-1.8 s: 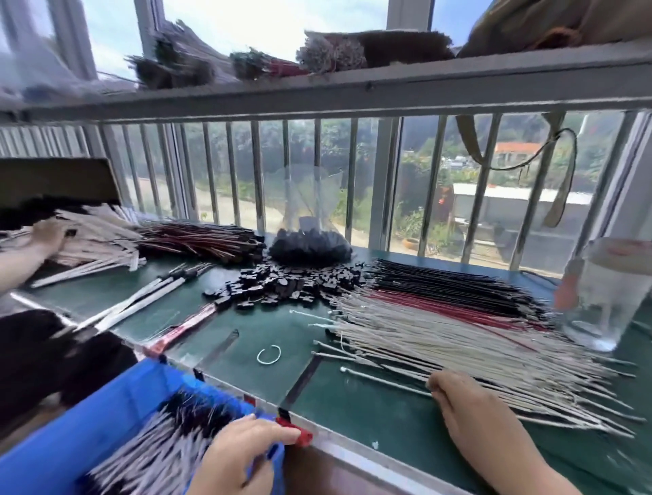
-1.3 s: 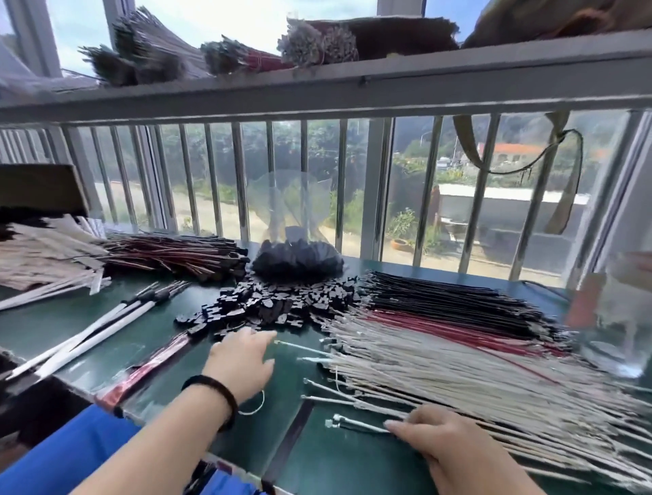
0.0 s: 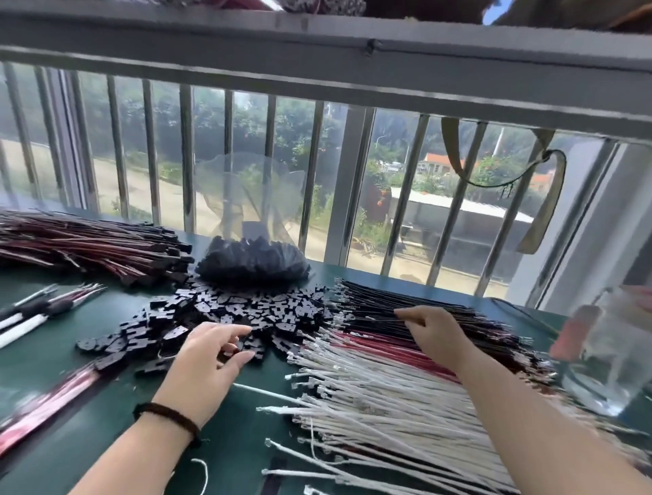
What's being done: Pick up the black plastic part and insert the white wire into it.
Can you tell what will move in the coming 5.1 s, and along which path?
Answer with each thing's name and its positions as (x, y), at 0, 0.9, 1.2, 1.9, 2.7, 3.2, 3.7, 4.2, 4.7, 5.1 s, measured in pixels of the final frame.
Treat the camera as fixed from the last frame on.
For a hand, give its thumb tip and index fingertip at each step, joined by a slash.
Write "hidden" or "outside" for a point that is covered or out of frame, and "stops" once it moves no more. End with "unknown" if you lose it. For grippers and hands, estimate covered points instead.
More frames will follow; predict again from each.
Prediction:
black plastic connector: (228, 352) (281, 410) (307, 449) (315, 456) (327, 443) outside outside (321, 478) (325, 474) (327, 472)
white wire: hidden hidden (420, 476) (419, 480) (419, 493) (421, 487) (428, 488) (440, 479) (445, 490) (438, 491)
left hand: (249, 354)/(253, 331) (310, 431)/(314, 397) (339, 476)/(342, 430) (330, 473)/(327, 455) (311, 460)/(309, 456) outside outside (342, 484)/(329, 471) (337, 477)/(343, 453) (322, 485)/(336, 469)
right hand: (408, 322)/(393, 313) (371, 458)/(370, 470) (373, 476)/(379, 454) (375, 480)/(381, 475) (377, 490)/outside (383, 475)/(388, 482) (387, 470)/(393, 480) (398, 465)/(402, 474) outside outside/(391, 490)

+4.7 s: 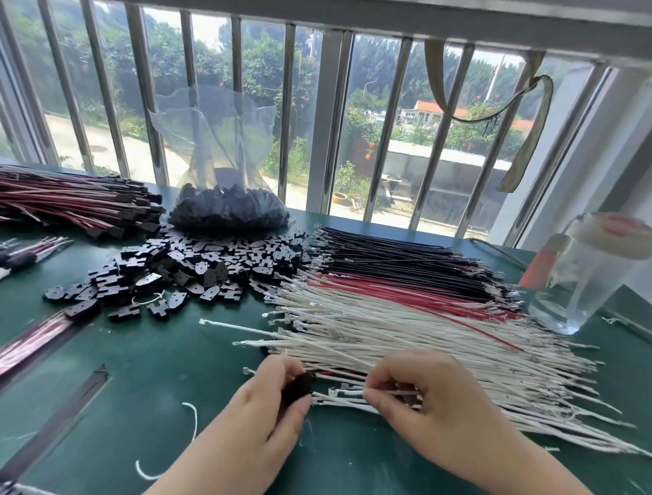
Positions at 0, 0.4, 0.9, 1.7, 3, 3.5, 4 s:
black plastic connector: (296, 388) (300, 387) (309, 397) (313, 399) hidden hidden hidden
left hand: (310, 391)/(313, 369) (297, 399)/(307, 383) (303, 407)/(319, 382) (312, 407)/(324, 382) unknown
right hand: (369, 401)/(366, 401) (365, 405)/(358, 397) (363, 410)/(360, 411) (362, 408)/(354, 396) unknown

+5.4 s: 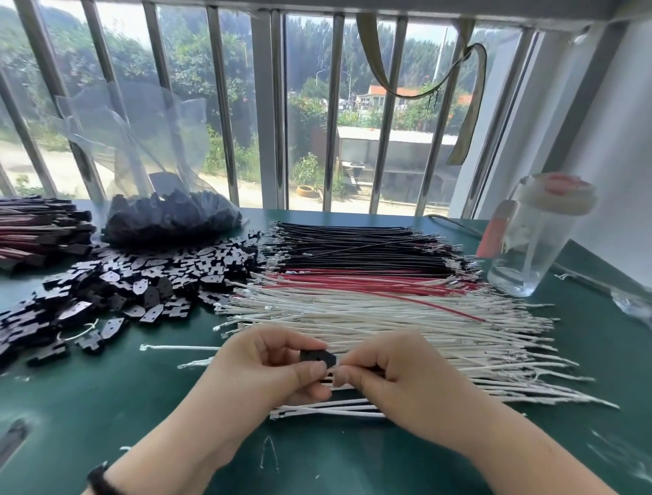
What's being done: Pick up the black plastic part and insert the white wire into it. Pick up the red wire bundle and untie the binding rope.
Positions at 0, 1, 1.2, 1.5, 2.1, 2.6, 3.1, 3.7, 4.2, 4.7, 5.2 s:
black plastic connector: (318, 358) (267, 329) (263, 325) (265, 330) (266, 336) (279, 342) (282, 343) (287, 345) (286, 346) (292, 349) (297, 349)
white wire: (338, 371) (340, 355) (341, 352) (341, 347) (367, 354) (349, 368) (339, 365) (342, 366) (341, 365) (343, 371) (331, 367)
red wire: hidden hidden hidden (389, 280) (420, 275) (445, 321) (440, 322) (447, 330) (446, 330) (445, 330) (444, 350)
left hand: (325, 374)/(329, 356) (275, 322)/(277, 324) (271, 318)/(274, 323) (273, 321)/(274, 330) (265, 342)/(268, 337) (276, 361)/(286, 346) (290, 363)/(291, 352) (295, 372)/(290, 355) (286, 364)/(286, 340) (310, 369)/(296, 349) (295, 366)/(300, 352)
right hand: (329, 369)/(366, 393) (323, 255)/(324, 254) (322, 260)/(326, 261) (298, 288)/(298, 287) (314, 278)/(308, 280) (318, 344)/(320, 351) (320, 345)/(319, 352) (326, 337)/(325, 345) (326, 345)/(326, 344) (324, 349)/(328, 353) (311, 350)/(303, 336)

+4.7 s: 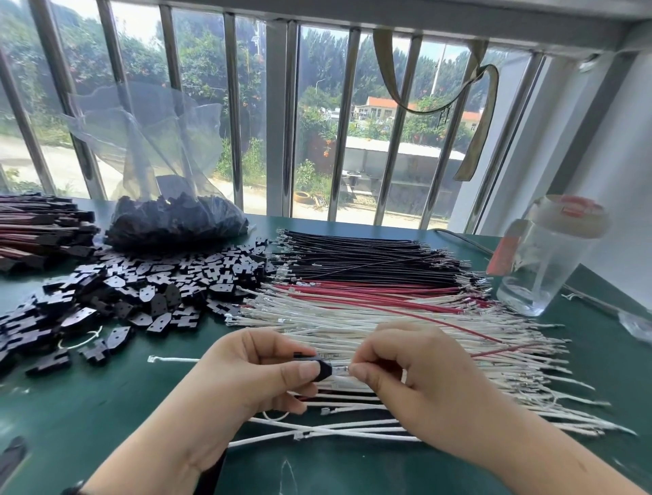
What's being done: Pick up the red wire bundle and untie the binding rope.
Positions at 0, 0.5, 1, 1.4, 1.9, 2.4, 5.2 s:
black plastic connector: (318, 369) (320, 368) (314, 358) (311, 350) (301, 352) (303, 357) hidden
white wire: (372, 394) (351, 393) (371, 381) (387, 380) (409, 377) (396, 394) hidden
red wire: (479, 355) (472, 380) (411, 370) (409, 364) (407, 357) (370, 366) hidden
black wire: hidden hidden hidden (395, 268) (403, 279) (475, 331) hidden
left hand: (339, 392)/(320, 368) (320, 387)/(322, 371) (323, 363)/(323, 363) (320, 360)/(319, 355) (301, 385)/(290, 357) (309, 384)/(306, 358) unknown
right hand: (351, 370)/(354, 374) (335, 370)/(326, 354) (337, 269)/(336, 285) (336, 263)/(333, 266) (343, 283)/(338, 280) (343, 352)/(334, 341) unknown

